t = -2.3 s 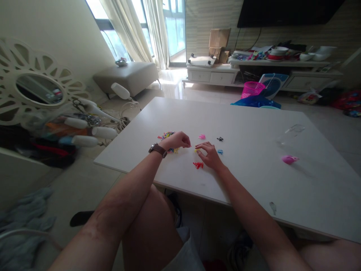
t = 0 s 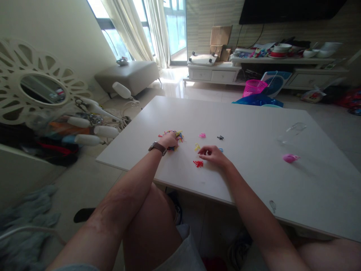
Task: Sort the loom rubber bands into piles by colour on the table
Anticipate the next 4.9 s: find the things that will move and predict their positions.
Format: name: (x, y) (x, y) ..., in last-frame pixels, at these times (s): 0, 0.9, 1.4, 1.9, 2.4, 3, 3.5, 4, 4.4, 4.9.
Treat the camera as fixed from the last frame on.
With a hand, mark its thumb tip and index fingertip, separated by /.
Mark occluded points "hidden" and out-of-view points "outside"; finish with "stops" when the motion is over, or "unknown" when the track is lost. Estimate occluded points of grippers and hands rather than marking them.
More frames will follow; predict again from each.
pink rubber band: hidden (192, 147) (195, 145) (203, 136) hidden hidden hidden hidden hidden hidden
left hand: (175, 147)/(177, 145) (193, 148)/(193, 147) (196, 148)/(195, 146) (184, 139)/(186, 138) (178, 145)/(180, 144) (175, 147)/(177, 146) (191, 146)/(192, 143) (194, 147)/(196, 142) (194, 146)/(196, 141) (176, 148)/(178, 147)
right hand: (200, 156)/(199, 155) (199, 155)/(193, 148) (198, 155)/(194, 149) (203, 144)/(201, 136) (205, 146)/(203, 142) (204, 147)/(202, 146) (199, 150)/(196, 149) (198, 154)/(192, 149) (198, 153)/(193, 149) (203, 147)/(201, 147)

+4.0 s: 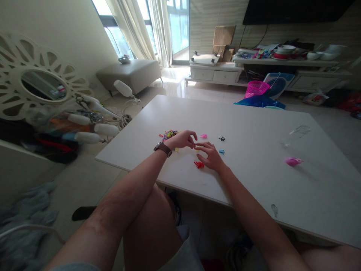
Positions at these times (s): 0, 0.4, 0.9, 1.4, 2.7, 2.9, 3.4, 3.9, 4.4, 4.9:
left hand: (195, 147)/(197, 142) (195, 146)/(196, 142) (177, 148)/(178, 147) (176, 150)/(178, 149) (193, 146)/(197, 144) (187, 141)/(190, 139) (175, 150)/(177, 149) (175, 146)/(176, 146) (189, 146)/(190, 147) (191, 146)/(193, 145)
right hand: (198, 155)/(193, 150) (199, 153)/(194, 149) (204, 148)/(201, 148) (203, 148)/(202, 150) (205, 151)/(202, 150) (203, 150)/(201, 150) (203, 150)/(202, 149) (203, 149)/(201, 150) (198, 154)/(194, 151) (201, 149)/(198, 145)

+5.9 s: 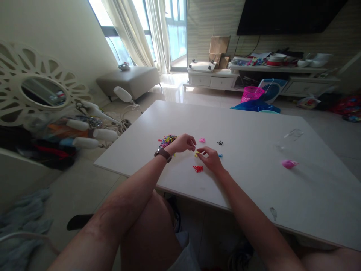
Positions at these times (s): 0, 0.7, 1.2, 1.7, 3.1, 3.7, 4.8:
blue rubber band: (196, 150) (221, 149) (219, 154) hidden hidden hidden hidden
left hand: (195, 150)/(195, 147) (190, 147)/(191, 147) (185, 144)/(186, 144) (173, 153)/(176, 151) (187, 150)/(188, 149) (191, 149)/(192, 150) (172, 153)/(176, 152)
right hand: (198, 153)/(197, 152) (223, 150)/(221, 150) (222, 153)/(219, 153) (221, 149)/(218, 149) (202, 155)/(200, 154) (200, 156)/(197, 153) (207, 150)/(206, 151)

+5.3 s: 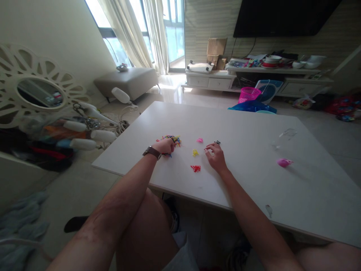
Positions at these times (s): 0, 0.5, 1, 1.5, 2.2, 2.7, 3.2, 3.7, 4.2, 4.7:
blue rubber band: hidden hidden (176, 143) (194, 150) (220, 150) (218, 156) (218, 156) hidden hidden hidden
left hand: (168, 154)/(172, 153) (169, 154)/(173, 152) (172, 150)/(176, 149) (194, 153)/(194, 149) (187, 146)/(188, 145) (180, 143)/(180, 144) (173, 146)/(173, 147) (174, 145)/(176, 143) (174, 145)/(175, 144) (179, 144)/(180, 144)
right hand: (206, 150)/(204, 151) (206, 150)/(205, 151) (206, 150)/(205, 152) (197, 156)/(199, 156) (221, 150)/(220, 151) (221, 155)/(218, 157) (221, 154)/(218, 156) (222, 151)/(218, 152) stops

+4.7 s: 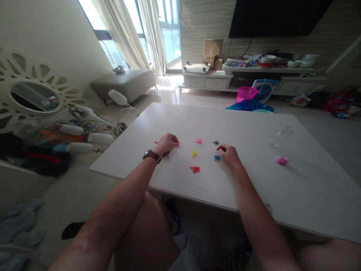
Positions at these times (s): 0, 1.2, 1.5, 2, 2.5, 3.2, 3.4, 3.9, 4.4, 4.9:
black rubber band: hidden hidden hidden hidden (173, 141) (194, 149) (196, 148) (218, 143) hidden hidden
left hand: (177, 146)/(178, 145) (168, 140)/(169, 139) (168, 145)/(168, 143) (166, 147)/(165, 146) (173, 143)/(173, 143) (193, 149)/(194, 150) (195, 148)/(194, 148) (176, 137)/(177, 137) (165, 143)/(165, 142) (166, 144)/(165, 143)
right hand: (220, 150)/(217, 151) (220, 150)/(216, 150) (220, 150)/(216, 150) (220, 150)/(216, 151) (219, 149)/(215, 150) (199, 159)/(194, 153) (201, 156)/(196, 151) (218, 147)/(216, 143) stops

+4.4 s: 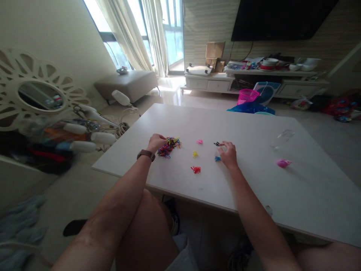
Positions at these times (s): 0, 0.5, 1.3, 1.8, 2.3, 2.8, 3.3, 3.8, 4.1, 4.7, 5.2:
red rubber band: hidden hidden hidden (176, 141) (194, 150) (195, 152) (195, 154) (195, 154) (195, 155) (194, 156) (193, 158)
left hand: (166, 143)/(167, 142) (167, 144)/(166, 143) (168, 139)/(167, 139) (180, 140)/(176, 141) (195, 150)/(195, 150) (197, 154)/(195, 153) (196, 156)/(194, 155) (195, 155)/(194, 155) (194, 155)/(194, 155) (193, 159)/(194, 157) (194, 158)/(193, 156)
right hand: (220, 147)/(219, 146) (219, 147)/(218, 147) (219, 147)/(218, 147) (217, 147)/(215, 147) (198, 158)/(194, 152) (199, 157)/(195, 155) stops

